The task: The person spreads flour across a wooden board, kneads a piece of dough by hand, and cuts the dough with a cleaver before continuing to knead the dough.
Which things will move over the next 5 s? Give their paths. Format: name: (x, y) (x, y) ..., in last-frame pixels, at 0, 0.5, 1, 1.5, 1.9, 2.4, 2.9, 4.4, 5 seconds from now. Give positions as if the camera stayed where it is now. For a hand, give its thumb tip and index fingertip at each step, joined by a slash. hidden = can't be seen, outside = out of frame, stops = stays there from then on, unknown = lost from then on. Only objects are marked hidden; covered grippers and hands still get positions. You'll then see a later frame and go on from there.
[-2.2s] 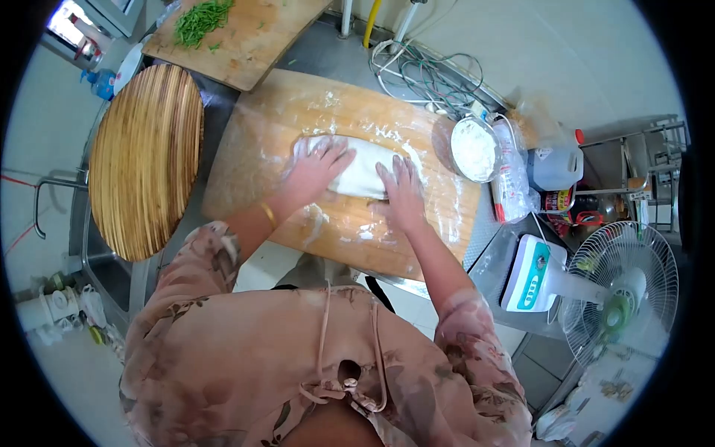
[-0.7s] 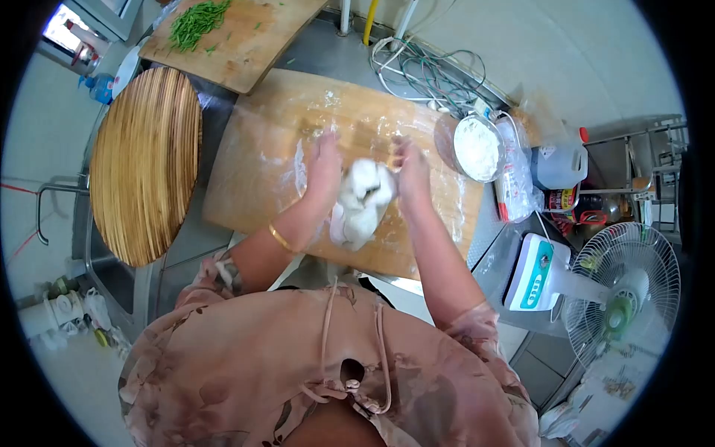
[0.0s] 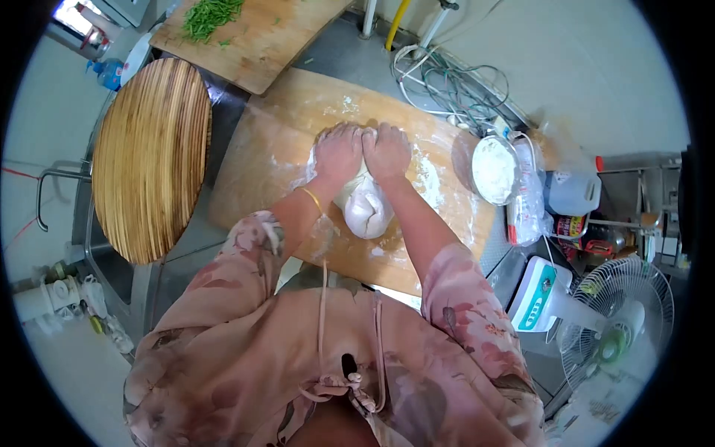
white dough: (362, 190) (367, 211) (378, 184) (367, 218) (368, 196) (367, 198) (367, 194) (362, 165) (362, 198)
left hand: (358, 133)/(355, 128) (386, 190)/(379, 176) (397, 134)/(379, 133) (379, 182)/(373, 161) (386, 138)/(373, 143) (367, 178)/(362, 161) (361, 155)/(355, 154) (363, 124)/(356, 116) (365, 224)/(365, 198)
right hand: (369, 130)/(378, 133) (397, 254)/(398, 248) (396, 207)/(396, 210) (376, 180)/(386, 160) (387, 139)/(392, 143) (372, 175)/(378, 160) (379, 160)/(384, 157) (374, 127)/(381, 124) (371, 224)/(372, 202)

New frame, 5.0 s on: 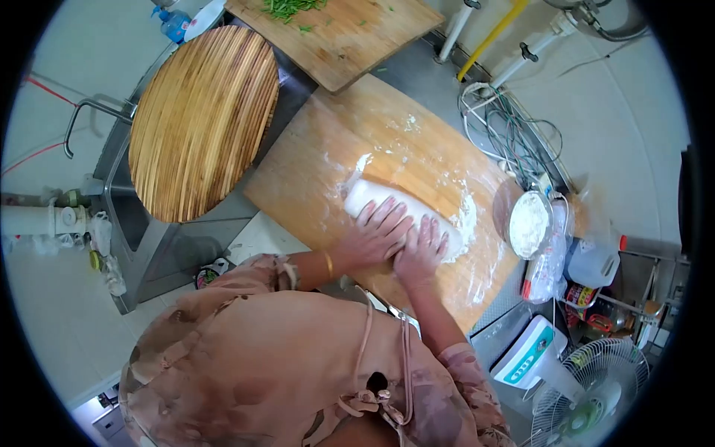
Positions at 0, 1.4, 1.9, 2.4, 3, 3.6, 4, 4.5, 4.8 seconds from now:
white dough: (402, 219) (441, 151) (443, 159) (426, 212) (417, 209) (405, 230) (414, 202) (410, 221) (400, 238)
left hand: (399, 245)/(407, 220) (452, 143)/(451, 130) (433, 183)/(455, 139) (407, 226)/(434, 205) (428, 187)/(422, 180) (398, 225)/(400, 212) (419, 164)/(412, 157) (380, 227)/(368, 223) (401, 203)/(392, 193)
right hand: (403, 245)/(410, 225) (343, 177)/(364, 155) (412, 220)/(443, 200) (448, 245)/(460, 229) (432, 193)/(441, 188) (397, 230)/(408, 217) (422, 179)/(432, 172) (446, 210)/(466, 193) (379, 262)/(377, 245)

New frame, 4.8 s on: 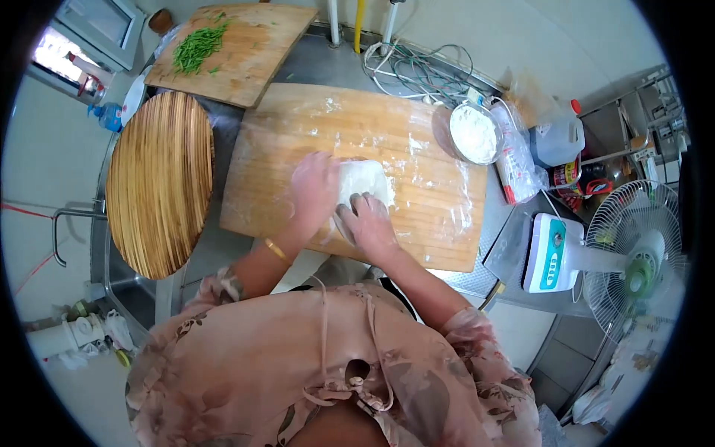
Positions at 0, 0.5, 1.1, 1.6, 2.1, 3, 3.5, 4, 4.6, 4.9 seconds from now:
white dough: (355, 194) (365, 181) (379, 203) (371, 187) (371, 215) (373, 195) (371, 158) (369, 198) (369, 160) (365, 201)
left hand: (339, 163)/(330, 160) (380, 147)/(369, 137) (360, 180)/(348, 185) (371, 143)/(364, 145) (374, 207)/(365, 190) (373, 190)/(365, 179) (369, 123)/(363, 113) (376, 197)/(370, 182) (369, 118)/(357, 120) (361, 212)/(353, 193)
right hand: (350, 224)/(340, 210) (371, 224)/(371, 223) (420, 186)/(417, 187) (371, 145)/(377, 144) (373, 214)/(379, 196) (377, 189)/(385, 176) (378, 124)/(384, 123) (378, 199)/(382, 183) (380, 122)/(385, 125) (361, 223)/(369, 199)

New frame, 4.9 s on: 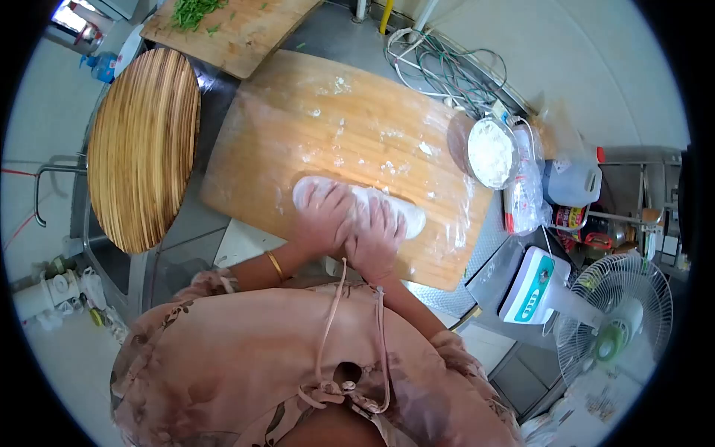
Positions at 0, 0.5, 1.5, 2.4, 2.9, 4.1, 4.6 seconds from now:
white dough: (359, 208) (364, 149) (371, 128) (386, 109) (385, 116) (360, 164) (346, 191)
left hand: (352, 220)/(347, 197) (368, 102)/(361, 98) (381, 94)/(372, 86) (381, 110)/(400, 90) (378, 122)/(393, 88) (378, 128)/(369, 123) (328, 182)/(324, 171)
right hand: (351, 231)/(363, 206) (377, 113)/(384, 115) (383, 102)/(392, 97) (460, 172)/(463, 165) (284, 177)/(304, 144) (381, 136)/(389, 130) (334, 200)/(342, 176)

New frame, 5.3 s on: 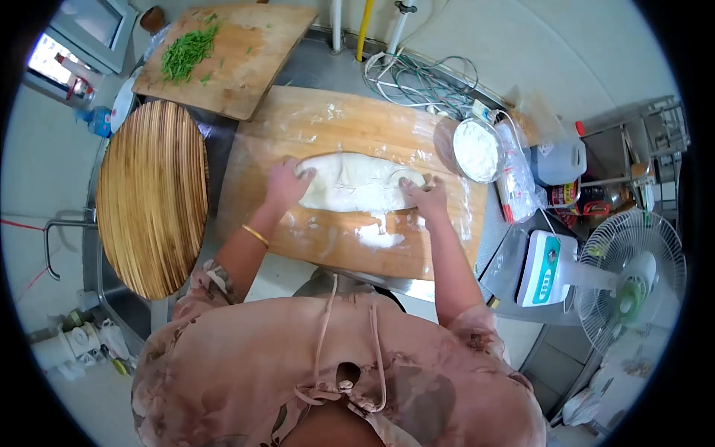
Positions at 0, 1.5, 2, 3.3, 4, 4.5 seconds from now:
white dough: (357, 183) (368, 193) (369, 208) (360, 179) (365, 174) (357, 210)
left hand: (312, 170)/(297, 167) (368, 146)/(358, 144) (371, 186)/(363, 169) (355, 143)/(348, 144) (367, 140)/(361, 129) (347, 200)/(341, 193)
right hand: (402, 183)/(421, 173) (406, 199)/(392, 198) (367, 185)/(375, 175) (363, 143)/(369, 145) (373, 142)/(379, 142) (354, 206)/(361, 195)

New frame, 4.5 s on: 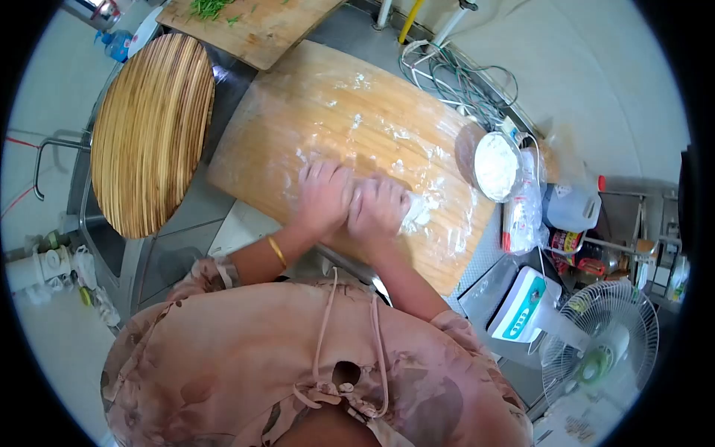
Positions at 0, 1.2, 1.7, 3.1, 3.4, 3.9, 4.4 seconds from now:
white dough: (357, 198) (364, 162) (363, 160) (361, 149) (363, 135) (350, 171) (348, 147)
left hand: (351, 184)/(346, 175) (382, 145)/(376, 133) (381, 136)/(364, 138) (365, 124)/(361, 116) (371, 96)/(359, 98) (339, 149)/(336, 133) (276, 94)/(263, 88)
right hand: (356, 192)/(367, 182) (386, 146)/(394, 138) (397, 133)/(401, 143) (373, 125)/(384, 123) (383, 102)/(391, 108) (349, 161)/(363, 146) (393, 96)/(410, 94)

